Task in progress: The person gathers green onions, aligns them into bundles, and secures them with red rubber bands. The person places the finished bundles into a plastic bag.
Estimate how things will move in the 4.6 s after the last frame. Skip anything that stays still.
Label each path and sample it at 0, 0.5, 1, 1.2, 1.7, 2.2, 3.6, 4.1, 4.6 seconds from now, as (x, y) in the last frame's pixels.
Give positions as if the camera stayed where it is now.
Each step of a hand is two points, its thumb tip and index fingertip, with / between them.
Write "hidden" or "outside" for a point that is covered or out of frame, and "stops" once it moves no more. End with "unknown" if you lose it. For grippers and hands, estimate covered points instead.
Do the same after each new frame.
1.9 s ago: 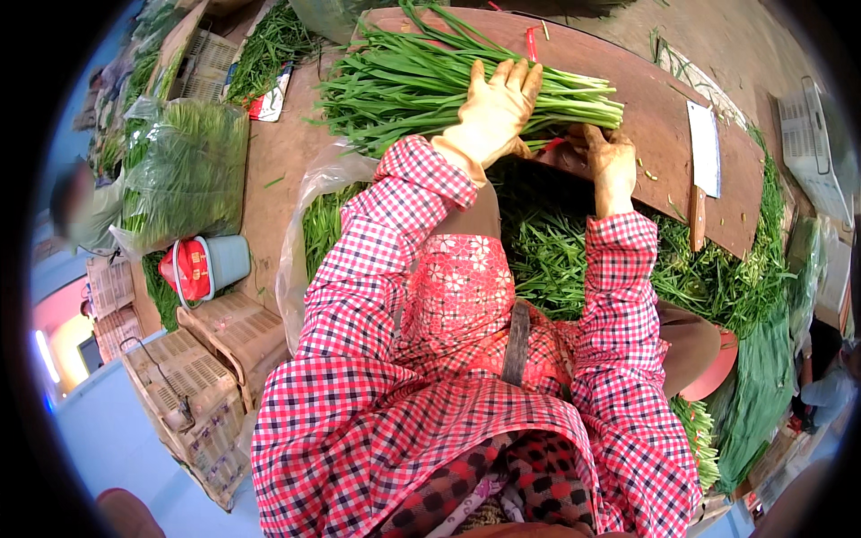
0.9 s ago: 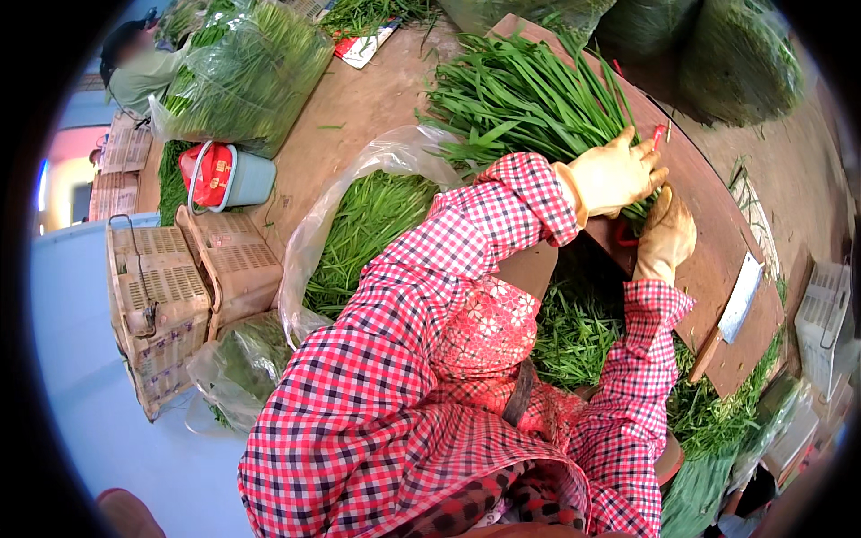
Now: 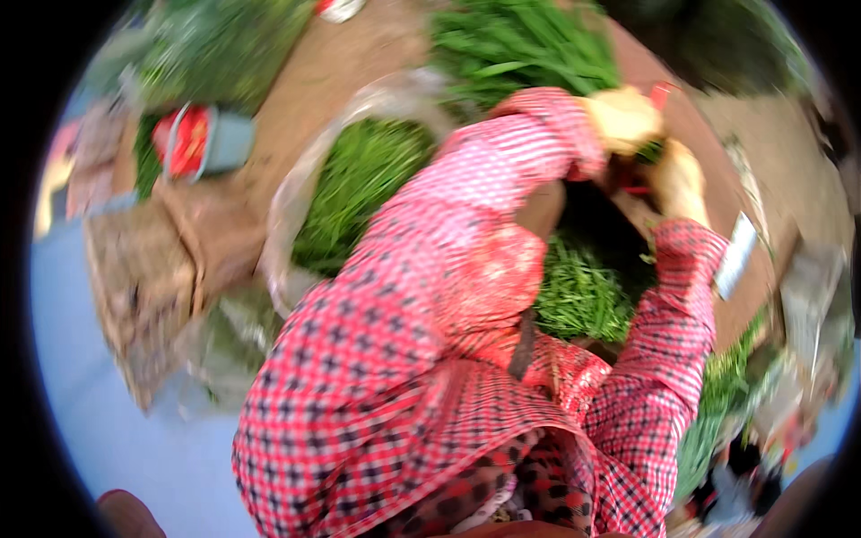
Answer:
trimmed green onion bundle: (558, 67) (597, 70) (630, 81) (627, 81) (640, 84) (625, 80) (594, 100) stops
untrimmed green onion bunch: hidden hidden hidden hidden (413, 230) (419, 239) (400, 226) (427, 222) (442, 235)
left hand: (624, 152)/(638, 137) (369, 201)/(374, 196) (370, 265)/(357, 261) (370, 269)/(363, 264) (381, 269)/(366, 255) (379, 277)/(374, 267) (365, 256)/(355, 252) (411, 263)/(400, 251) (406, 254)/(405, 261)
right hand: (632, 164)/(654, 153) (675, 157)/(676, 126) (696, 168)/(699, 145) (694, 165)/(696, 143) (716, 172)/(699, 156) (681, 165)/(695, 144) (408, 214)/(413, 217) (405, 260)/(408, 239) (426, 230)/(421, 231)

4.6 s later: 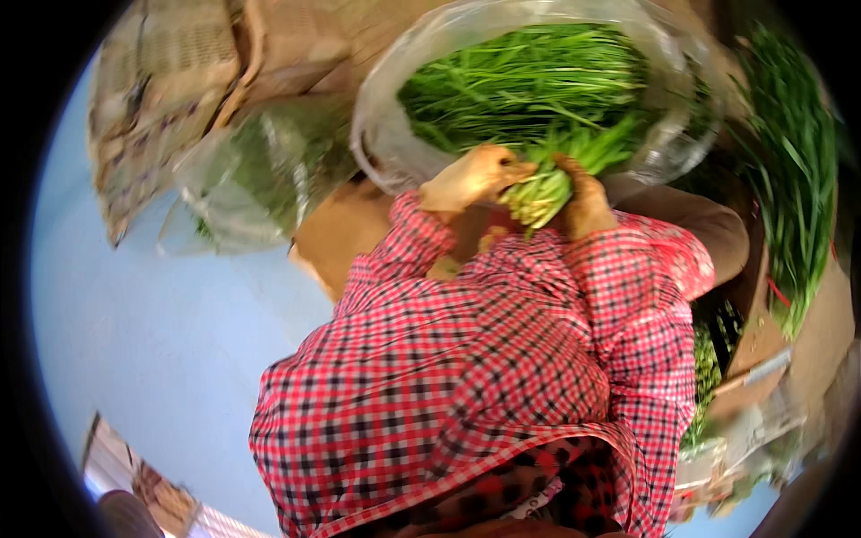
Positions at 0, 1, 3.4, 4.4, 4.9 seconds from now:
untrimmed green onion bunch: (565, 168) (564, 176) (730, 265) (809, 441) hidden
left hand: (529, 171)/(514, 175) (488, 169)/(513, 174) (687, 347)/(725, 316) unknown
right hand: (552, 153)/(542, 149) (550, 175)/(541, 173) (658, 393)/(699, 370) (727, 413)/(744, 417) unknown

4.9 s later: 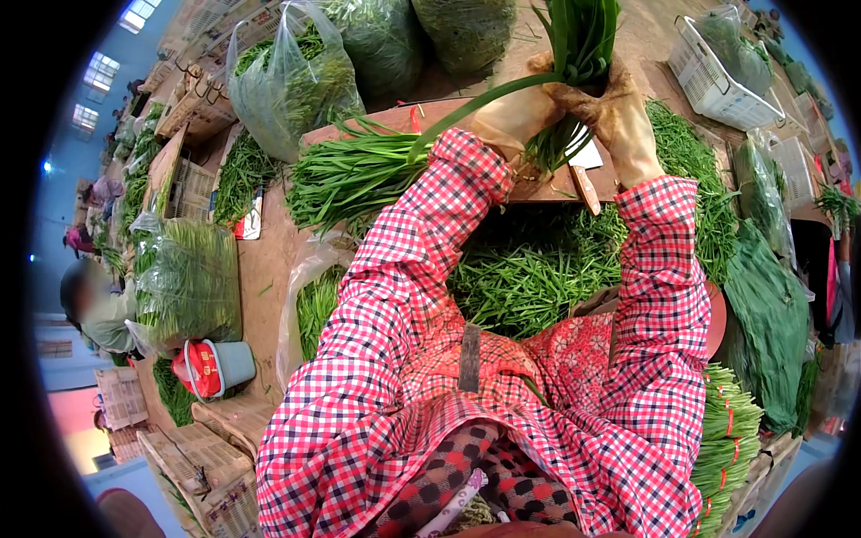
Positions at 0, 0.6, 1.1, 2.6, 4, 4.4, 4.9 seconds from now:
untrimmed green onion bunch: (579, 61) (591, 66) (567, 66) (482, 79) (456, 98) (450, 142) (420, 162)
left hand: (576, 95)/(587, 76) (585, 66)/(589, 50) (570, 65)/(561, 52) (362, 7)/(375, 11) (353, 41)/(362, 37) (368, 41)/(362, 53) (341, 70)/(341, 72)
right hand: (550, 85)/(557, 52) (581, 37)/(583, 35) (567, 38)/(566, 26) (559, 265)/(562, 250) (586, 217)/(586, 179) (535, 216)/(504, 198) (511, 252)/(499, 223)

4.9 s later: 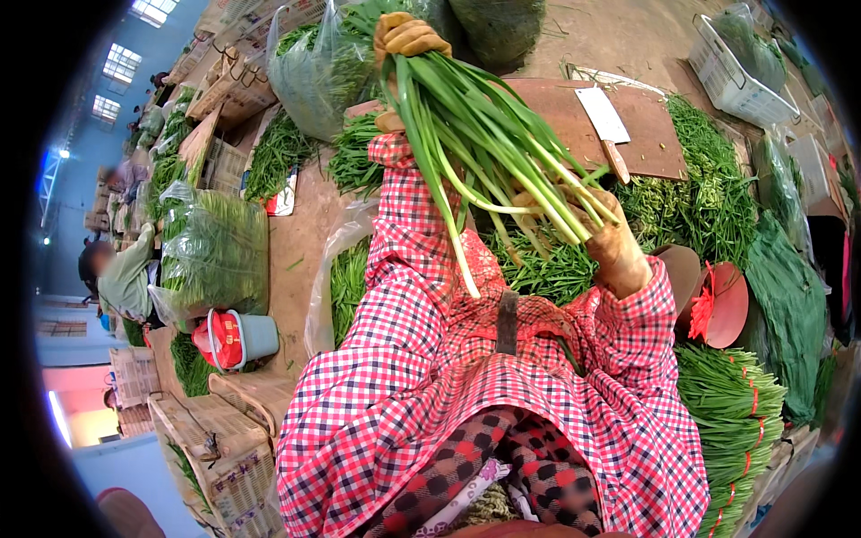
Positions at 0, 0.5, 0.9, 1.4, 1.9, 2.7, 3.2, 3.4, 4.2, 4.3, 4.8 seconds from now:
untrimmed green onion bunch: (464, 121) (460, 121) (451, 130) (433, 144) (436, 158) (426, 153) (432, 151) (438, 149) (469, 135) (468, 140) (477, 123)
left hand: (382, 28)/(383, 29) (369, 54)/(374, 50) (363, 46)/(359, 66) (316, 67)/(327, 92) (316, 88)/(329, 105) (316, 81)/(327, 107) (327, 77)/(338, 106) (337, 88)/(342, 111) (371, 71)/(374, 78) (374, 65)/(378, 72) (386, 69)/(389, 62)
right hand: (557, 215)/(545, 185) (588, 289)/(582, 282) (580, 239)/(562, 215) (554, 227)/(546, 184) (520, 196)/(519, 174) (597, 241)/(595, 233) (577, 166)/(582, 146) (619, 191)/(621, 177) (545, 200)/(573, 194) (545, 199)/(565, 199) (597, 234)/(604, 235)

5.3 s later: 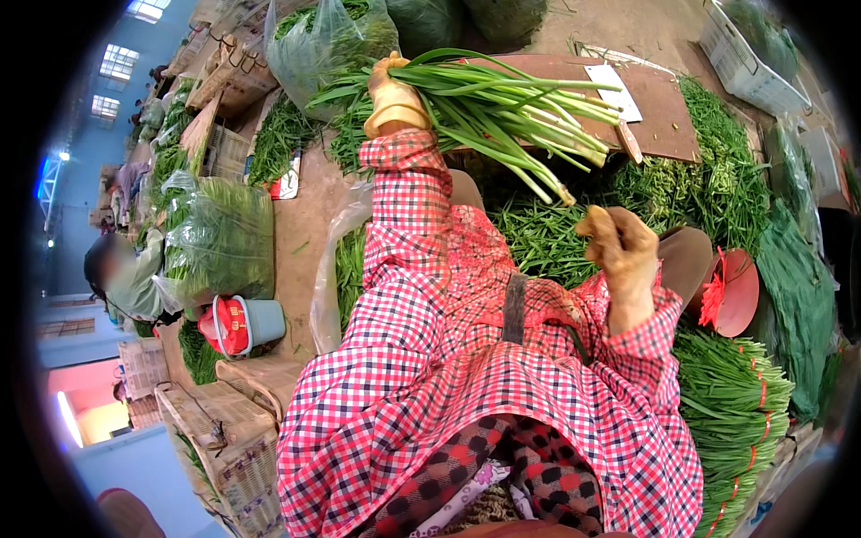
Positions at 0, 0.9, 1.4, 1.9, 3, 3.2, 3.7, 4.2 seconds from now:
untrimmed green onion bunch: (478, 105) (467, 128) (461, 122) (461, 125) (452, 135) (447, 141) (428, 165) (420, 168)
left hand: (383, 60)/(384, 52) (396, 43)/(392, 61) (375, 50)/(366, 73) (360, 53)/(360, 80) (334, 69)/(342, 97) (326, 80)/(340, 104) (296, 110)/(309, 126) (281, 122)/(287, 133)
right hand: (591, 208)/(586, 209) (588, 141)/(580, 143) (619, 201)/(618, 181) (556, 206)/(556, 192) (647, 192)/(642, 187) (596, 229)/(599, 194) (531, 276)/(539, 264) (571, 230)/(571, 196)

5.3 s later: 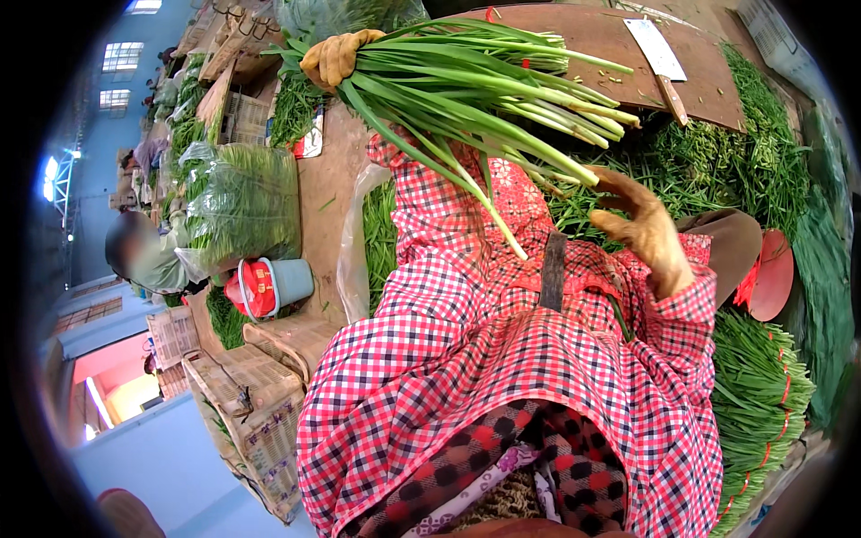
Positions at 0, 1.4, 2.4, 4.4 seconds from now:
untrimmed green onion bunch: (444, 91) (498, 73) (499, 69) (457, 149)
left hand: (315, 82)/(327, 85) (381, 29)/(386, 34) (388, 30)/(396, 30) (327, 80)/(344, 98)
right hand: (592, 214)/(594, 175) (622, 121)/(635, 103) (677, 162)/(678, 167) (657, 142)/(656, 129)

